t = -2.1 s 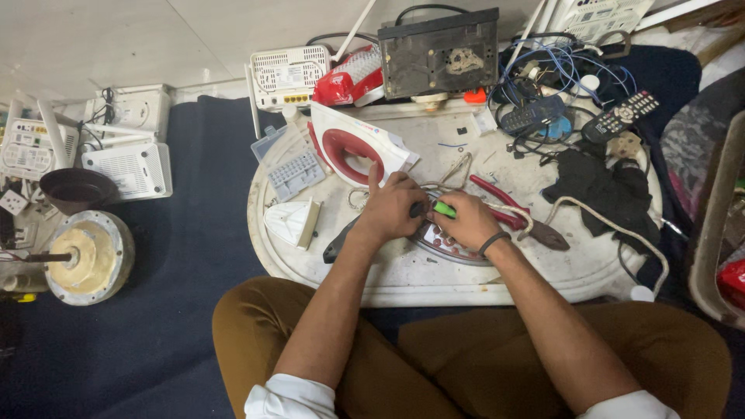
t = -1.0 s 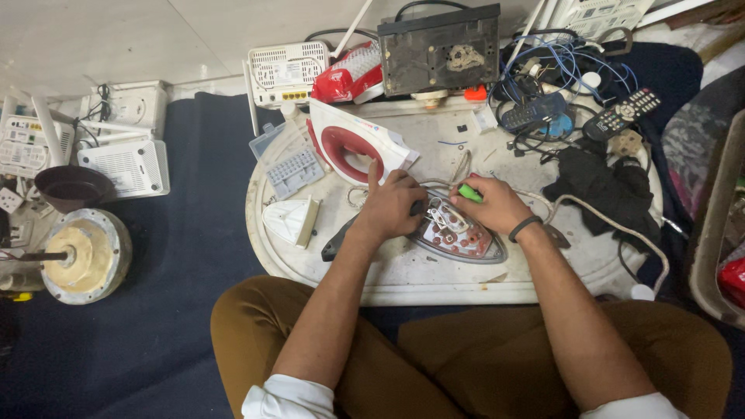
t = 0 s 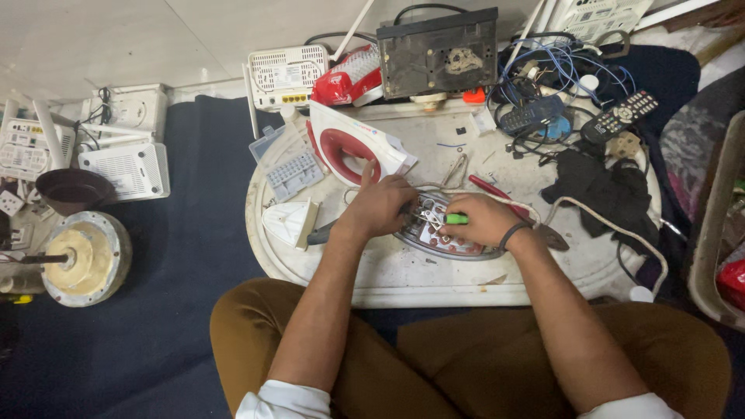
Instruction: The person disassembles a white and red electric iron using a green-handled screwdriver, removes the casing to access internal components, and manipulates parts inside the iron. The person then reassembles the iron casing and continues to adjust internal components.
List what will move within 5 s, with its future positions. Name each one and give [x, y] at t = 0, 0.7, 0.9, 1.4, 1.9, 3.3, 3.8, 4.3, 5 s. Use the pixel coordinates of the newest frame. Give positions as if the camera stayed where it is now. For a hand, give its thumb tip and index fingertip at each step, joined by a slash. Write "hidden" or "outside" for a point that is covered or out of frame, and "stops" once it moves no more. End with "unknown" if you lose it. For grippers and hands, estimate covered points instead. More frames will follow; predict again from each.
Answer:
green-handled screwdriver: [454, 219] [464, 202] [465, 201] [465, 201] [474, 203] [459, 203] [451, 198] [457, 189] [445, 202]
black plastic iron plate: [328, 232] [327, 232] [327, 232] [327, 232] [345, 243] [363, 236] [362, 237] [392, 239] [392, 239]
left hand: [402, 216]/[409, 207] [402, 208]/[410, 204] [399, 205]/[411, 203] [405, 205]/[409, 203] [424, 223]/[427, 200] [442, 223]/[442, 215] [442, 222]/[442, 214] [422, 176]/[425, 152] [401, 182]/[339, 152]
right hand: [442, 233]/[455, 228] [449, 209]/[453, 212] [450, 207]/[454, 209] [451, 210]/[459, 216] [467, 216]/[466, 204] [454, 215]/[450, 200] [452, 212]/[441, 187] [458, 199]/[456, 172] [444, 210]/[439, 190]

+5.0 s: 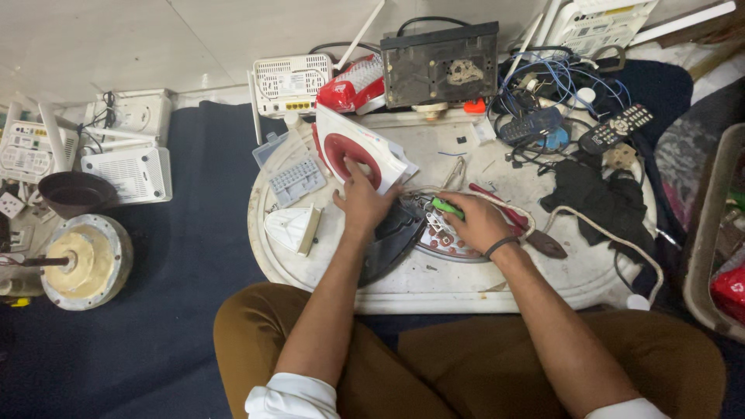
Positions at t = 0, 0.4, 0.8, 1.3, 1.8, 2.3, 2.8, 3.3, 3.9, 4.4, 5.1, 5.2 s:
green-handled screwdriver: [446, 207] [447, 193] [453, 182] [455, 191] [458, 202] hidden hidden hidden hidden hidden [464, 182] [463, 190]
white and red iron casing: [361, 152] [362, 138] [377, 130] [422, 129] [433, 125] [448, 131] [447, 134] [448, 134] [448, 131] [449, 125] [434, 127] [434, 126]
left hand: [403, 187]/[342, 157] [376, 177]/[356, 145] [385, 177]/[383, 154] [403, 184]/[409, 160] [404, 186]/[414, 160] [403, 191]/[408, 153] [403, 187]/[409, 157] [403, 186]/[412, 161] [402, 188]/[411, 159] [401, 186]/[411, 154] [400, 190]/[399, 130] [402, 189]/[396, 128]
right hand: [445, 215]/[440, 196] [449, 202]/[446, 183] [450, 186]/[445, 177] [436, 199]/[439, 167] [469, 195]/[440, 174] [443, 213]/[446, 180] [444, 216]/[445, 185] [444, 216]/[446, 185] [444, 214]/[445, 186] [457, 197]/[449, 184] [456, 193]/[452, 159] [440, 200]/[453, 159]

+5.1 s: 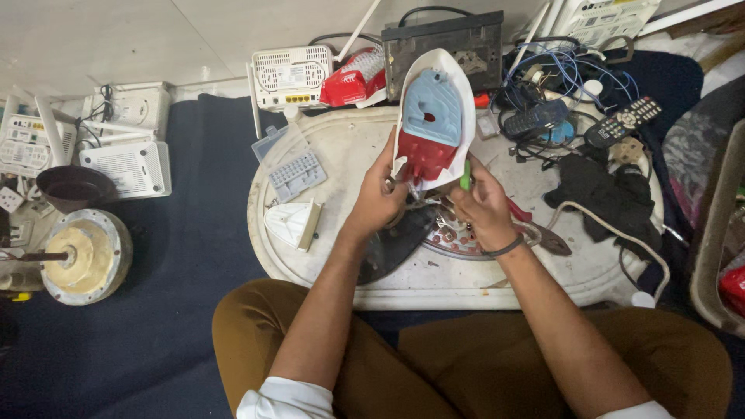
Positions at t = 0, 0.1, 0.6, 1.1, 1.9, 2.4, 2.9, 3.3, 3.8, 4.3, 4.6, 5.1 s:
green-handled screwdriver: [466, 178] [464, 187] [469, 192] [472, 188] [478, 181] [483, 177] [487, 178] [491, 179] [496, 181] [493, 182] [506, 164] [483, 185]
white and red iron casing: [434, 122] [434, 121] [440, 132] [456, 134] [432, 143] [433, 145] [450, 156] [449, 166] [444, 170] [447, 168] [452, 165] [457, 165]
left hand: [401, 186]/[398, 125] [402, 185]/[396, 124] [410, 179]/[403, 127] [404, 196]/[420, 143] [394, 156]/[404, 151] [396, 157]/[409, 158] [414, 168]/[421, 145] [413, 175]/[420, 139] [409, 160]/[414, 139] [415, 165]/[417, 139] [422, 162]/[425, 127] [433, 163]/[434, 126]
right hand: [457, 190]/[453, 155] [441, 196]/[454, 154] [445, 188]/[452, 165] [482, 173]/[475, 152] [455, 185]/[454, 175] [464, 186]/[458, 168] [475, 175]/[487, 141] [476, 171]/[494, 135] [478, 177]/[488, 135] [474, 178]/[487, 137] [466, 170]/[517, 130] [462, 169]/[494, 121]

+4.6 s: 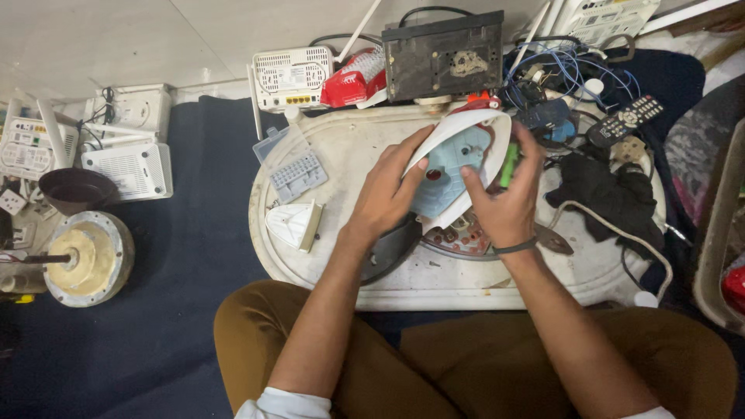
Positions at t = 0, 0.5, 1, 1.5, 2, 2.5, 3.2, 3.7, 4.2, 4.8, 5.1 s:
green-handled screwdriver: [509, 165] [485, 187] [479, 187] [502, 181] [494, 185] [503, 177] [550, 152] [547, 154] [535, 165] [536, 161] [524, 167]
white and red iron casing: [454, 166] [459, 166] [460, 168] [459, 176] [457, 177] [461, 179] [473, 180] [468, 191] [460, 197] [460, 196] [453, 195]
left hand: [423, 163]/[426, 128] [435, 165]/[436, 127] [441, 168]/[440, 132] [435, 167]/[439, 136] [437, 165]/[439, 134] [441, 169]/[442, 132] [438, 192]/[459, 168] [432, 163]/[421, 125] [444, 166]/[446, 150] [441, 166]/[445, 162] [441, 176]/[429, 179]
right hand: [468, 172]/[520, 131] [463, 170]/[496, 122] [459, 181]/[494, 126] [486, 172]/[489, 140] [472, 175]/[484, 137] [475, 168]/[488, 139] [515, 149]/[522, 145] [525, 156]/[522, 141] [512, 167]/[501, 148] [515, 164]/[499, 143] [499, 168]/[486, 154]

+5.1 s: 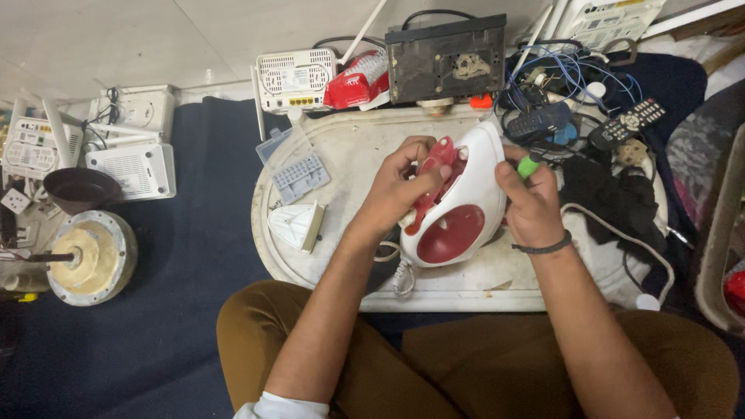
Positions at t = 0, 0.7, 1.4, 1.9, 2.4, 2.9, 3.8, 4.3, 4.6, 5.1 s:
green-handled screwdriver: [527, 166] [533, 159] [487, 161] [492, 160] [490, 158] [485, 160] [478, 155] stops
white and red iron casing: [455, 194] [461, 193] [447, 183] [454, 182] [454, 183] [449, 187] [447, 185] stops
left hand: [443, 175]/[431, 178] [451, 166]/[434, 172] [418, 141]/[421, 150] [420, 143]/[439, 136] [451, 152]/[430, 159] [437, 149]/[431, 148] [430, 139]/[419, 162] [423, 144]/[433, 134] [414, 151]/[430, 130] [425, 146]/[400, 148]
right hand: [502, 167]/[489, 153] [511, 153]/[493, 139] [459, 174]/[478, 127] [456, 179]/[491, 124] [454, 185]/[483, 130] [452, 189]/[484, 132] [453, 187]/[474, 127] [456, 185]/[474, 127] [452, 182]/[471, 125] [459, 176]/[475, 124]

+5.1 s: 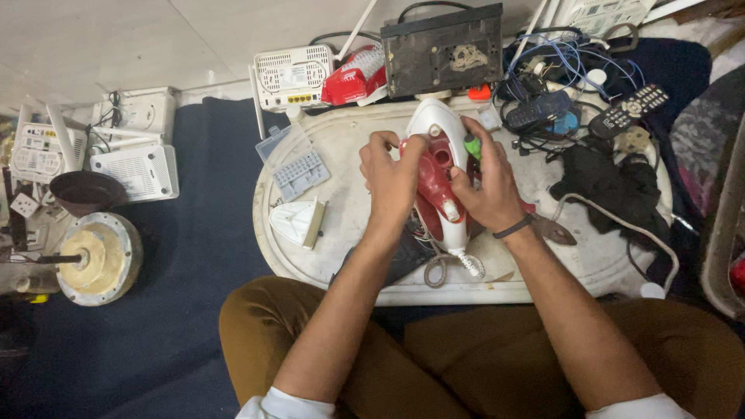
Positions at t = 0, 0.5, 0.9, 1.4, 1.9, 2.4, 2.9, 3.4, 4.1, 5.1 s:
green-handled screwdriver: [473, 145] [469, 146] [465, 141] [463, 142] [536, 136] [472, 182] [463, 207] [481, 191] [492, 163] [539, 138]
white and red iron casing: [441, 175] [438, 174] [438, 171] [446, 179] [455, 182] [447, 181] [454, 176] [448, 181] [450, 190] [493, 190]
black plastic iron plate: [404, 250] [404, 250] [404, 250] [404, 250] [404, 250] [404, 250] [404, 250] [404, 250] [404, 250] [421, 259]
left hand: [420, 142]/[396, 144] [410, 137]/[418, 166] [397, 143]/[417, 162] [395, 146]/[420, 158] [399, 141]/[422, 160] [402, 139]/[421, 158] [407, 145]/[428, 164] [405, 152]/[425, 157] [399, 140]/[420, 149] [451, 277]/[434, 186]
right hand: [455, 171]/[470, 119] [451, 173]/[466, 118] [447, 167]/[463, 115] [450, 160]/[454, 127] [541, 148]/[527, 129] [453, 186]/[466, 168] [449, 213]/[453, 198] [461, 189]/[470, 175] [486, 170]/[485, 151] [519, 145]/[518, 155]

